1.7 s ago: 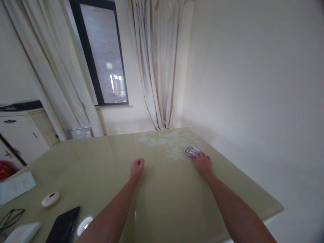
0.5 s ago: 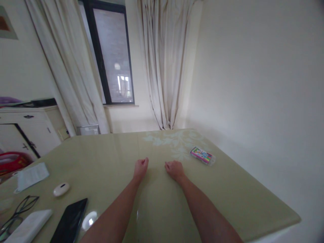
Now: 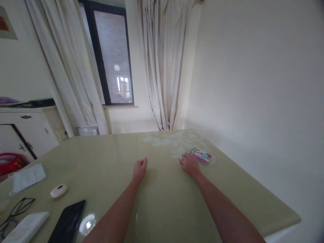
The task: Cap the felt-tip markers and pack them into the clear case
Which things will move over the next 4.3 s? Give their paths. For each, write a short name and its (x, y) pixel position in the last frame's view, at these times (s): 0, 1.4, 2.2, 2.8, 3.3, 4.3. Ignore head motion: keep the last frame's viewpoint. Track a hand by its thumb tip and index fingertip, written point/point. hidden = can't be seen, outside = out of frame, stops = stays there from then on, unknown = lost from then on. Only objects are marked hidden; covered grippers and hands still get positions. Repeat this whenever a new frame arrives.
clear plastic marker case: (202, 157) (159, 169) (159, 175) stops
left hand: (148, 156)/(142, 165) (154, 166)/(155, 161) (148, 181)/(154, 171) (152, 179)/(155, 171) stops
right hand: (181, 159)/(181, 159) (159, 179)/(160, 164) (163, 182)/(161, 169) (159, 184)/(159, 171) (159, 184)/(158, 171) (161, 177)/(157, 172)

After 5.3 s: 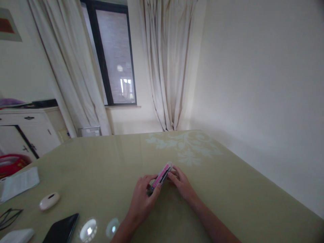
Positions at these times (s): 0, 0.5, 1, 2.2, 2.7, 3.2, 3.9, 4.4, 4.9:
clear plastic marker case: (161, 178) (161, 183) (171, 180) (175, 180) (175, 179) (177, 178) (175, 179) stops
pink and yellow marker pair: hidden (151, 179) (151, 179) (151, 179) (157, 183) (158, 182) (159, 182) (162, 185) (151, 171)
left hand: (159, 183)/(159, 178) (146, 173)/(143, 167) (152, 185)/(154, 178) (161, 200)/(162, 187) (161, 198)/(163, 185) (162, 198)/(163, 184) (161, 199)/(164, 182) (162, 198)/(166, 178) (151, 180)/(154, 170)
right hand: (169, 172)/(168, 166) (174, 170)/(172, 165) (185, 167)/(183, 163) (156, 169)/(155, 172) (155, 168)/(155, 170) (156, 168)/(156, 169) (156, 167)/(156, 169) (161, 159)/(164, 167) (162, 162)/(160, 165)

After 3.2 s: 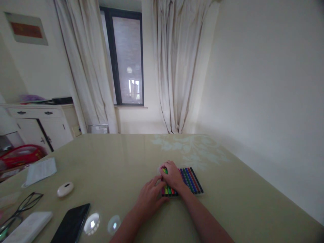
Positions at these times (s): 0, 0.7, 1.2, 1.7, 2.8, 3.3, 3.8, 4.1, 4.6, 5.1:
pink and yellow marker pair: (165, 182) (165, 182) (169, 185) (159, 171) (150, 172) stops
green and orange marker pair: (171, 191) (171, 191) (171, 191) (171, 191) (173, 190) (177, 185) (172, 180) (137, 165) (139, 172) (140, 172)
left hand: (166, 199)/(168, 185) (165, 200)/(168, 184) (166, 199)/(171, 180) (156, 180)/(159, 170) (170, 201)/(169, 191) (166, 197)/(172, 186) (170, 194)/(170, 197) (141, 171)/(142, 176) (138, 174)/(136, 171) (170, 203)/(172, 191)
right hand: (161, 169)/(161, 170) (161, 168)/(161, 170) (167, 160)/(169, 168) (167, 163)/(165, 166) (163, 171)/(164, 172) (170, 163)/(170, 171) (172, 162)/(168, 170) (178, 162)/(174, 166) (168, 170)/(170, 172) (166, 171)/(170, 171)

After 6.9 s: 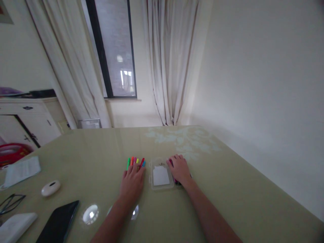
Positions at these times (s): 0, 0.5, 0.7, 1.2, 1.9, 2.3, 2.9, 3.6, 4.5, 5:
light blue and red marker pair: (142, 165) (132, 168) stops
magenta and purple marker pair: (175, 174) (175, 173) (175, 173) (176, 168) (146, 162) (141, 167) (142, 165) (135, 172) stops
dark green marker: hidden hidden hidden (181, 176) (181, 176) (181, 176) (179, 173) (179, 169) (161, 182) (147, 166)
dark blue marker: (183, 173) (183, 173) (183, 173) (183, 173) (183, 173) hidden hidden hidden (165, 184) (145, 167)
left hand: (140, 173)/(144, 169) (164, 190)/(165, 179) (163, 190)/(165, 180) (164, 188)/(165, 173) (140, 170)/(144, 161) (138, 170)/(136, 164) (139, 172)/(141, 167) (161, 189)/(163, 178) (165, 188)/(166, 171) (139, 175)/(145, 165)
right hand: (168, 160)/(169, 162) (167, 160)/(169, 162) (168, 158)/(169, 160) (184, 151)/(182, 161) (183, 149)/(179, 154) (174, 157)/(174, 162) (174, 159)/(175, 161) (172, 157)/(173, 159) (171, 159)/(169, 172) (192, 146)/(184, 153)

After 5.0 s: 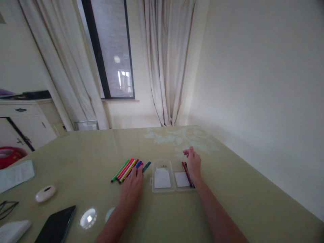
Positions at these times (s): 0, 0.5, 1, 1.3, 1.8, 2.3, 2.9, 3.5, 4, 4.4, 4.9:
clear plastic marker case: (173, 176) (173, 176) (174, 175) (174, 178) (175, 176) (175, 176) (176, 176) (207, 168) stops
dark green marker: (146, 167) (144, 173) (140, 175) stops
dark blue marker: (144, 168) (142, 173) (134, 179) stops
brown marker: (187, 174) (187, 174) (187, 174) (187, 174) (162, 189) (163, 180) (146, 174) (142, 174) (142, 174) (153, 175) (151, 177)
black marker: (190, 175) (190, 175) (190, 175) (190, 175) (162, 195) (164, 184) (146, 171) (143, 169) stops
left hand: (138, 176)/(144, 166) (142, 176)/(140, 172) (160, 189)/(162, 181) (159, 188)/(162, 180) (161, 184)/(164, 178) (163, 183)/(165, 184) (145, 176)/(144, 171) (140, 176)/(141, 169) (140, 174)/(141, 173) (150, 178)/(152, 178) (152, 180)/(152, 177)
right hand: (190, 146)/(183, 153) (181, 154)/(182, 161) (180, 153)/(182, 162) (179, 149)/(185, 161) (173, 158)/(170, 173) (173, 155)/(170, 169) (163, 168)/(163, 161) (194, 161)/(189, 155) (157, 166)/(156, 161) (153, 172)/(154, 176) (154, 170)/(157, 176)

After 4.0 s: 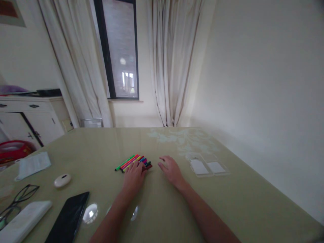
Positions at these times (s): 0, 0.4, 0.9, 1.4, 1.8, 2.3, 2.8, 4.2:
dark green marker: (151, 162) (151, 162) (151, 162) (151, 162) (151, 162) (151, 162) hidden (161, 162)
brown marker: (148, 167) (158, 168) (156, 171) (154, 175) (153, 182) stops
black marker: (148, 164) (147, 165) (147, 166) (147, 166) (146, 168) (155, 170) (149, 170) hidden
brown marker cap: hidden hidden (162, 169) (173, 161) stops
black marker cap: hidden hidden hidden hidden hidden hidden (163, 164) (174, 159)
left hand: (144, 170)/(145, 169) (154, 174)/(156, 174) (156, 175)/(155, 173) (154, 179)/(154, 176) (146, 171)/(145, 172) (154, 172)/(156, 172) (154, 173)/(150, 166) (156, 173)/(157, 173)
right hand: (161, 162)/(160, 158) (157, 167)/(158, 171) (159, 165)/(161, 171) (172, 162)/(170, 161) (171, 161)/(168, 160) (159, 168)/(156, 168) (164, 162)/(163, 165) (158, 168)/(156, 170)

